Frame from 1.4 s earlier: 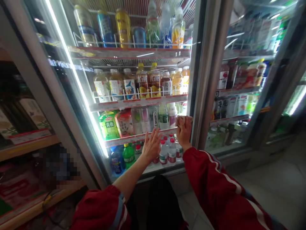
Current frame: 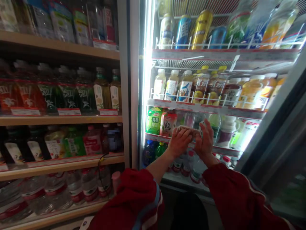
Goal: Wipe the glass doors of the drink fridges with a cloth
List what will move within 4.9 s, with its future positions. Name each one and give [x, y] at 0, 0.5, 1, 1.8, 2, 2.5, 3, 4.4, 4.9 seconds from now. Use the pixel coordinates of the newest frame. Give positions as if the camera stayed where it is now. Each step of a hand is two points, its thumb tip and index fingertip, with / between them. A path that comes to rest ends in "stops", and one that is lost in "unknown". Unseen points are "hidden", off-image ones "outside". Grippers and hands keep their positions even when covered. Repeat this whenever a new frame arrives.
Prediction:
light beige cleaning cloth: [188, 132] [173, 131] [146, 126] [159, 135] [152, 130] [157, 128] [167, 128] [174, 132] [177, 130]
left hand: [190, 141]/[193, 135] [173, 140]/[177, 135] [149, 134]/[151, 126] [158, 143]/[165, 138] [153, 137]/[157, 130] [158, 135]/[163, 129] [166, 135]/[172, 130] [174, 139]/[182, 136] [176, 138]/[180, 129]
right hand: [197, 134]/[199, 122] [190, 128]/[190, 119] [191, 128]/[189, 119] [191, 128]/[189, 119] [191, 128]/[189, 119] [191, 128]/[189, 120] [191, 128]/[189, 119] [191, 128]/[189, 118] [183, 137]/[179, 129]

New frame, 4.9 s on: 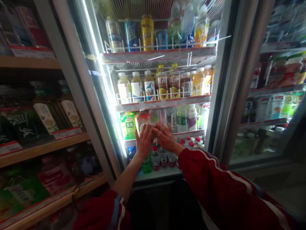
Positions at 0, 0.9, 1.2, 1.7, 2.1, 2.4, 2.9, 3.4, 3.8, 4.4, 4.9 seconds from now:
light beige cleaning cloth: [151, 130] [161, 130] [166, 139] [170, 139] [169, 137] [166, 144] [180, 144] [198, 143] [205, 145] [161, 134] [126, 159]
left hand: [153, 137]/[153, 128] [146, 151]/[142, 141] [151, 152]/[149, 143] [159, 156]/[158, 144] [160, 159]/[160, 147] [161, 161]/[160, 149] [168, 165]/[169, 154] [179, 168]/[181, 157] [178, 171]/[181, 159] [138, 173]/[136, 161] [117, 186]/[115, 173]
right hand: [157, 135]/[152, 128] [160, 136]/[156, 131] [166, 144]/[161, 141] [166, 147]/[162, 140] [165, 143]/[161, 137] [166, 149]/[160, 145] [179, 148]/[173, 143] [197, 147]/[192, 140] [205, 149]/[207, 140] [158, 139]/[155, 132] [127, 168]/[118, 167]

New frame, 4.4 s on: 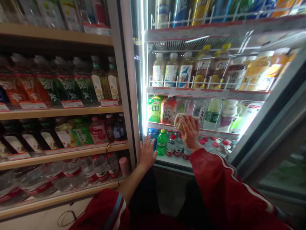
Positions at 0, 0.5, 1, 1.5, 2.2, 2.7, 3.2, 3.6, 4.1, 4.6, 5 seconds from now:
light beige cleaning cloth: [185, 123] [146, 136] [156, 139] [168, 137] [180, 134] [180, 135] [170, 145] [168, 110] [148, 113] [144, 110] [149, 101]
left hand: [154, 150]/[154, 139] [137, 153]/[136, 143] [146, 155]/[147, 145] [156, 155]/[158, 144] [165, 156]/[167, 145] [183, 147]/[180, 137] [172, 143]/[176, 143] [158, 145]/[155, 137] [148, 142]/[146, 134] [141, 131]/[138, 118] [138, 123]/[134, 110]
right hand: [181, 127]/[179, 120] [146, 143]/[139, 140] [157, 143]/[149, 140] [168, 143]/[160, 138] [179, 140]/[173, 134] [182, 140]/[177, 133] [173, 157]/[171, 143] [168, 121]/[162, 112] [151, 121]/[142, 117] [147, 119]/[139, 114] [151, 111]/[142, 105]

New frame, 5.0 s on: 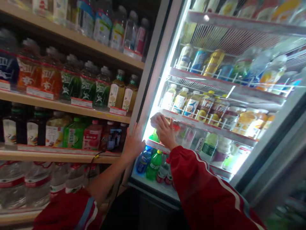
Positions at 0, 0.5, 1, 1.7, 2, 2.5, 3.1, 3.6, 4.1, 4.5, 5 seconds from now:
light beige cleaning cloth: [158, 120] [171, 118] [179, 127] [191, 140] [207, 145] [207, 151] [237, 153] [222, 141] [215, 130] [204, 130] [178, 127]
left hand: [143, 139]/[143, 125] [150, 135]/[152, 122] [165, 141]/[167, 128] [178, 150]/[181, 138] [180, 153]/[184, 140] [185, 156]/[190, 144] [194, 157]/[202, 146] [195, 152]/[203, 140] [200, 147]/[208, 138] [206, 139]/[206, 129] [180, 128]/[184, 121]
right hand: [158, 130]/[151, 122] [168, 128]/[165, 119] [178, 137]/[175, 128] [189, 150]/[186, 141] [203, 152]/[203, 142] [203, 159]/[202, 150] [230, 159]/[235, 149] [218, 149]/[217, 139] [210, 137]/[214, 126] [207, 140]/[212, 127] [200, 132]/[203, 122]

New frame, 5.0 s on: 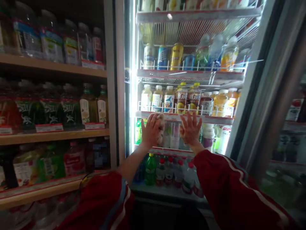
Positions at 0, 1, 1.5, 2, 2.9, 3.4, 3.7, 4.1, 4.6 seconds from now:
light beige cleaning cloth: [157, 127] [145, 117] [151, 119] [153, 120] [148, 116] [164, 121] [162, 122] [178, 118] [195, 120]
left hand: [160, 127]/[161, 120] [149, 123]/[150, 114] [153, 125]/[155, 117] [155, 127]/[158, 118] [152, 121]/[152, 112] [164, 127]/[160, 114] [160, 132]/[153, 116] [163, 132]/[155, 116] [163, 132]/[156, 116]
right hand: [180, 125]/[179, 116] [181, 126]/[179, 116] [181, 125]/[180, 117] [181, 126]/[179, 117] [181, 125]/[180, 116] [168, 129]/[164, 120] [157, 127]/[157, 122] [175, 126]/[174, 116] [187, 126]/[188, 117]

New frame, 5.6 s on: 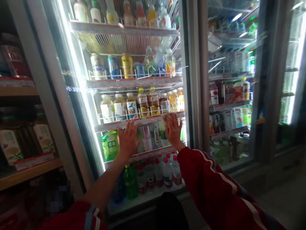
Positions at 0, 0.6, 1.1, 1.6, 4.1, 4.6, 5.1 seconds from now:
light beige cleaning cloth: [170, 120] [178, 115] [164, 113] [161, 110] hidden [124, 108] [118, 106]
left hand: [139, 137]/[138, 124] [147, 130]/[147, 118] [144, 128]/[143, 115] [137, 126]/[134, 113] unknown
right hand: [166, 126]/[166, 118] [174, 121]/[175, 112] [163, 120]/[159, 112] [158, 116]/[157, 107] [144, 110]/[143, 100] [145, 113]/[143, 104] [143, 113]/[144, 105]

